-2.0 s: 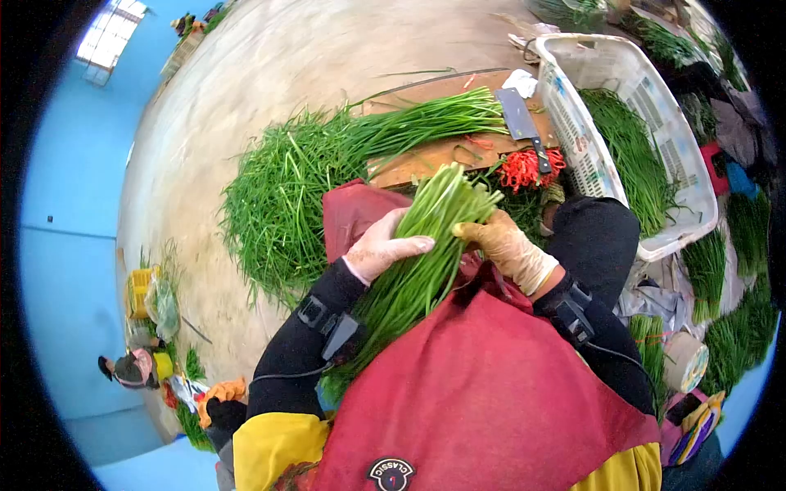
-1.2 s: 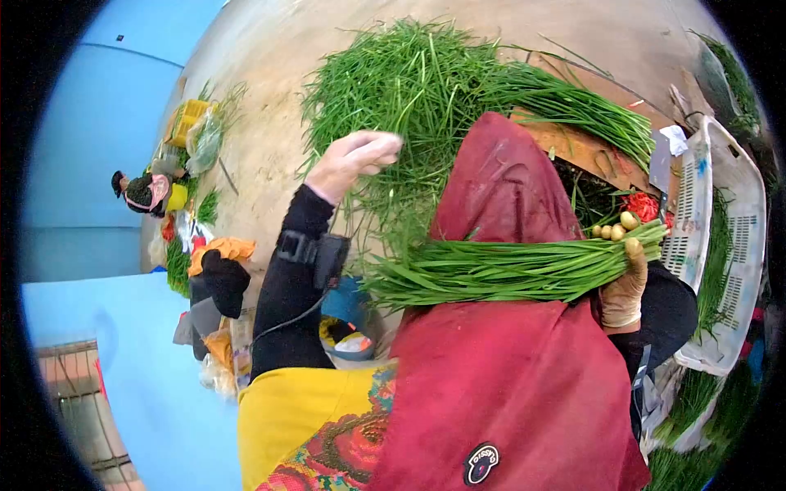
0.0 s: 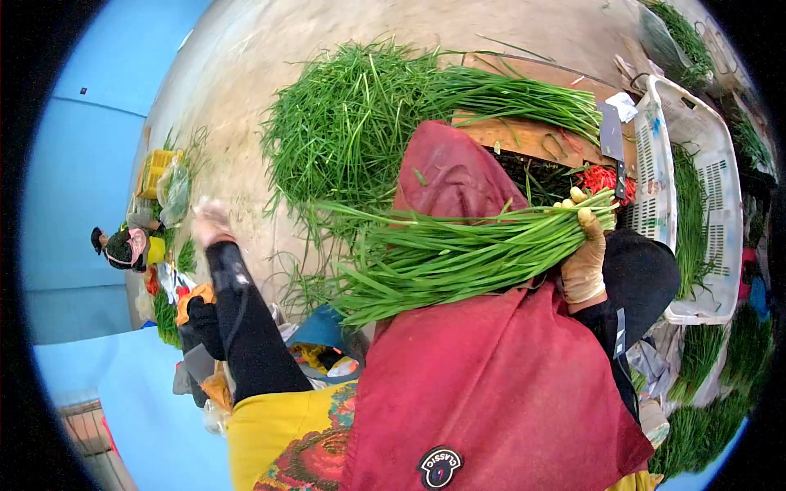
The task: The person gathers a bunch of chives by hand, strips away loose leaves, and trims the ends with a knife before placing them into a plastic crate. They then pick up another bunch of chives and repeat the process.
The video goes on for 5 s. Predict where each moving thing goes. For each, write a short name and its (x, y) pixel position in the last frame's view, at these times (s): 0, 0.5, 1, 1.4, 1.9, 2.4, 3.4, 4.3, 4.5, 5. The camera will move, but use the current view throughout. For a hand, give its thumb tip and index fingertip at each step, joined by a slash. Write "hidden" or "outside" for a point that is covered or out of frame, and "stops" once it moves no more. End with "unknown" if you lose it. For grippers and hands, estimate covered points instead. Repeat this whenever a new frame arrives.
neat bunch of chives: (473, 254) (477, 252) (498, 250) (497, 251) (486, 255) (485, 255) (500, 250) (521, 228) (529, 231) (527, 227)
left hand: (212, 208)/(210, 205) (374, 196)/(382, 204) (466, 245)/(441, 248) (466, 249)/(435, 247) (404, 239)/(375, 244) (393, 215)/(368, 217) (515, 188)/(523, 168) (543, 199)/(552, 203) (533, 229)/(543, 215) (523, 205)/(538, 212)
right hand: (585, 210)/(574, 190) (587, 210)/(576, 189) (588, 210)/(578, 189) (586, 210)/(576, 189) (584, 211)/(574, 191) (582, 216)/(570, 193) (585, 215)/(573, 187) (587, 220)/(579, 180) (597, 225)/(586, 180) (636, 191)/(615, 170)

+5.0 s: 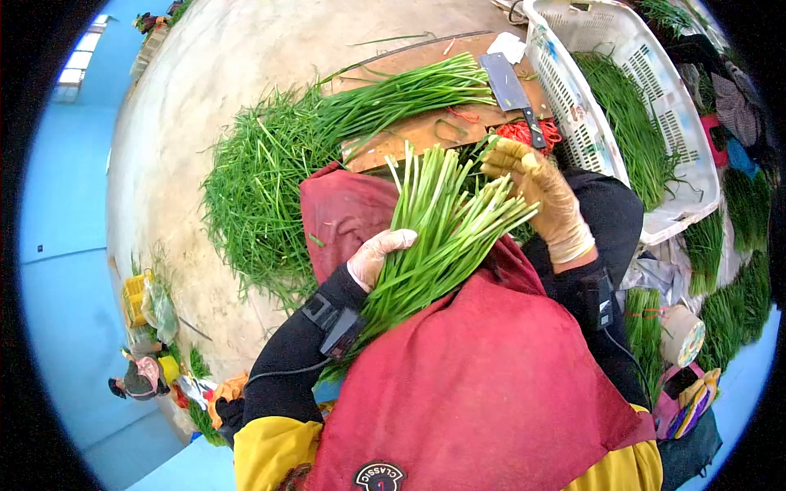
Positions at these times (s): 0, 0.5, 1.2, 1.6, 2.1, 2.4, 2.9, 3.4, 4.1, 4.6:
neat bunch of chives: (427, 252) (429, 254) (439, 251) (439, 249) (439, 247) (439, 247) (437, 244) (429, 246) (442, 255) (445, 253)
left hand: (410, 235)/(436, 227) (417, 236)/(438, 225) (425, 249)/(441, 227) (421, 236)/(438, 231) (424, 243)/(441, 227) (432, 242)/(446, 226) (422, 246)/(438, 227) (436, 273)/(447, 225) (442, 288)/(454, 241) (441, 284)/(452, 242)
right hand: (530, 158)/(500, 142) (471, 205)/(470, 203) (517, 151)/(509, 144) (505, 197)/(497, 174) (517, 151)/(524, 156) (460, 205)/(474, 201) (565, 193)/(560, 175) (459, 213)/(445, 181) (499, 171)/(488, 150) (532, 187)/(528, 177)

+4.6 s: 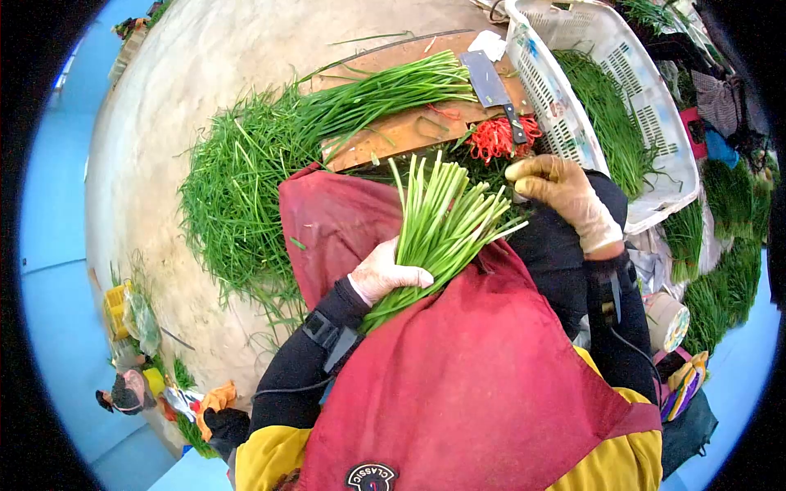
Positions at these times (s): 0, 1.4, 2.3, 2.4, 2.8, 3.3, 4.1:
neat bunch of chives: (434, 248) (432, 249) (424, 254) (418, 257) (398, 266) (579, 180) (603, 171)
left hand: (431, 279)/(440, 237) (433, 278)/(439, 233) (422, 229)/(447, 242) (420, 222)/(441, 228) (514, 246)/(525, 169) (424, 267)/(459, 223) (542, 258)/(549, 94)
right hand: (519, 179)/(514, 170) (472, 184)/(465, 179) (441, 200)/(412, 165) (438, 196)/(418, 167) (452, 204)/(443, 170) (719, 196)/(722, 155) (748, 216)/(755, 179)

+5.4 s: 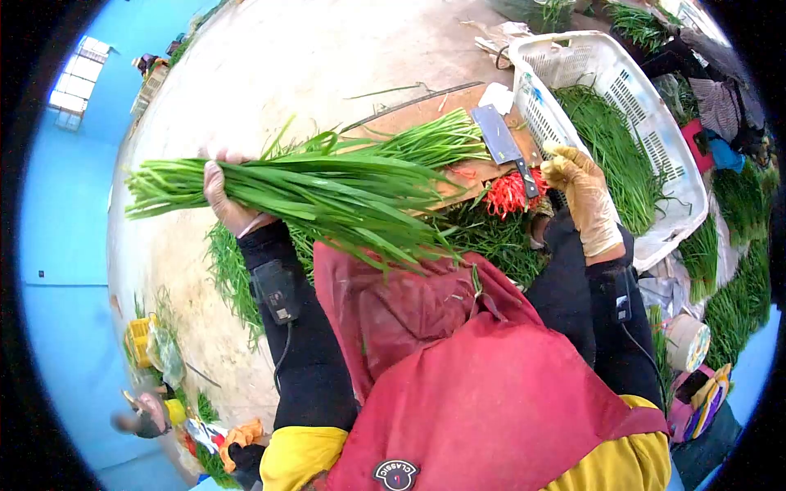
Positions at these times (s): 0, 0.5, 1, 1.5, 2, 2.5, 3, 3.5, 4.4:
neat bunch of chives: (289, 190) (277, 114) (413, 159) (408, 160) (406, 152) stops
left hand: (214, 167)/(208, 148) (309, 107)/(294, 75) (437, 162)/(432, 108) (445, 160)/(435, 105) (447, 154)/(432, 108) (447, 156)/(442, 110) stops
right hand: (560, 156)/(549, 146) (510, 161)/(503, 152) (504, 158)/(496, 149) (468, 98)/(469, 92) (621, 101)/(612, 103) (615, 230)/(614, 229) (644, 208)/(651, 194) (638, 204)/(641, 198) (637, 205)/(648, 197)

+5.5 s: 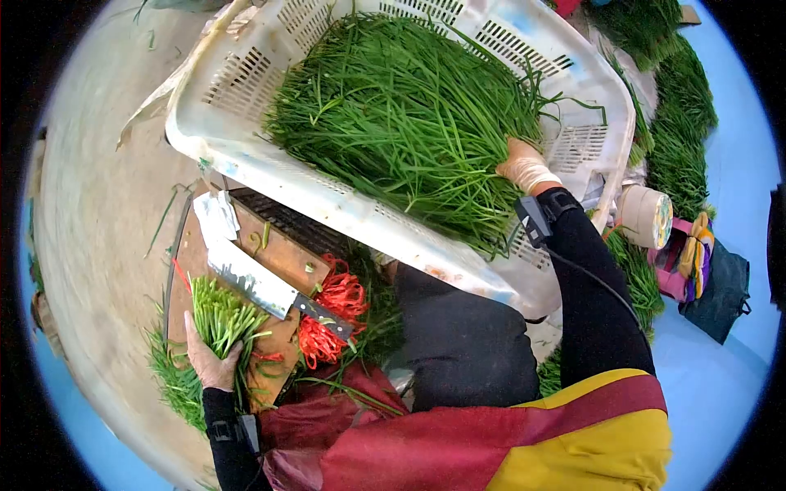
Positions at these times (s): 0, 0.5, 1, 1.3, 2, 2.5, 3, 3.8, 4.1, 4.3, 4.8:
loose bunch of leafy chives: (448, 135) (447, 124) (424, 160) (420, 160) (413, 165) (428, 114) (434, 106) (454, 124) (452, 129) (448, 126) (458, 107)
right hand: (497, 161)/(510, 132) (515, 191)/(511, 174) (466, 227)/(460, 226) (455, 192)/(453, 207) (452, 243)/(461, 236) (502, 168)/(507, 142) (514, 133)/(509, 116) (517, 173)/(512, 139) (513, 177)/(516, 154) (514, 179)/(514, 165) (551, 166)/(550, 142)

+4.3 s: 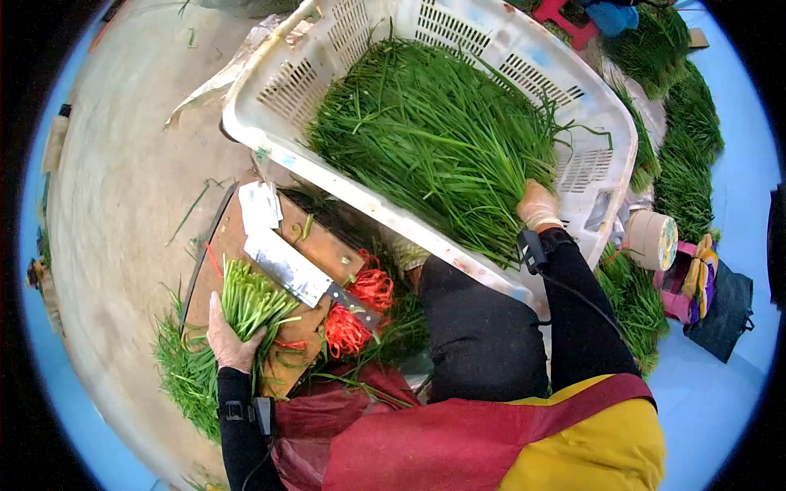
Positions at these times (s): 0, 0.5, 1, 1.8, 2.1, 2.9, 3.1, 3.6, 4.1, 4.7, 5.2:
loose bunch of leafy chives: (473, 147) (485, 129) (703, 138) (395, 476) (332, 486) (372, 479) outside outside outside outside outside
left hand: (256, 328)/(212, 291) (259, 332)/(208, 294) (256, 361)/(192, 317) outside/(425, 462) outside outside outside outside outside outside outside
right hand: (529, 197)/(529, 185) (561, 181)/(561, 162) (686, 254)/(682, 218) outside/(477, 468) outside/(425, 489) (453, 487)/(432, 475) outside/(417, 489) outside outside (404, 458)/(378, 447) outside/(396, 465)

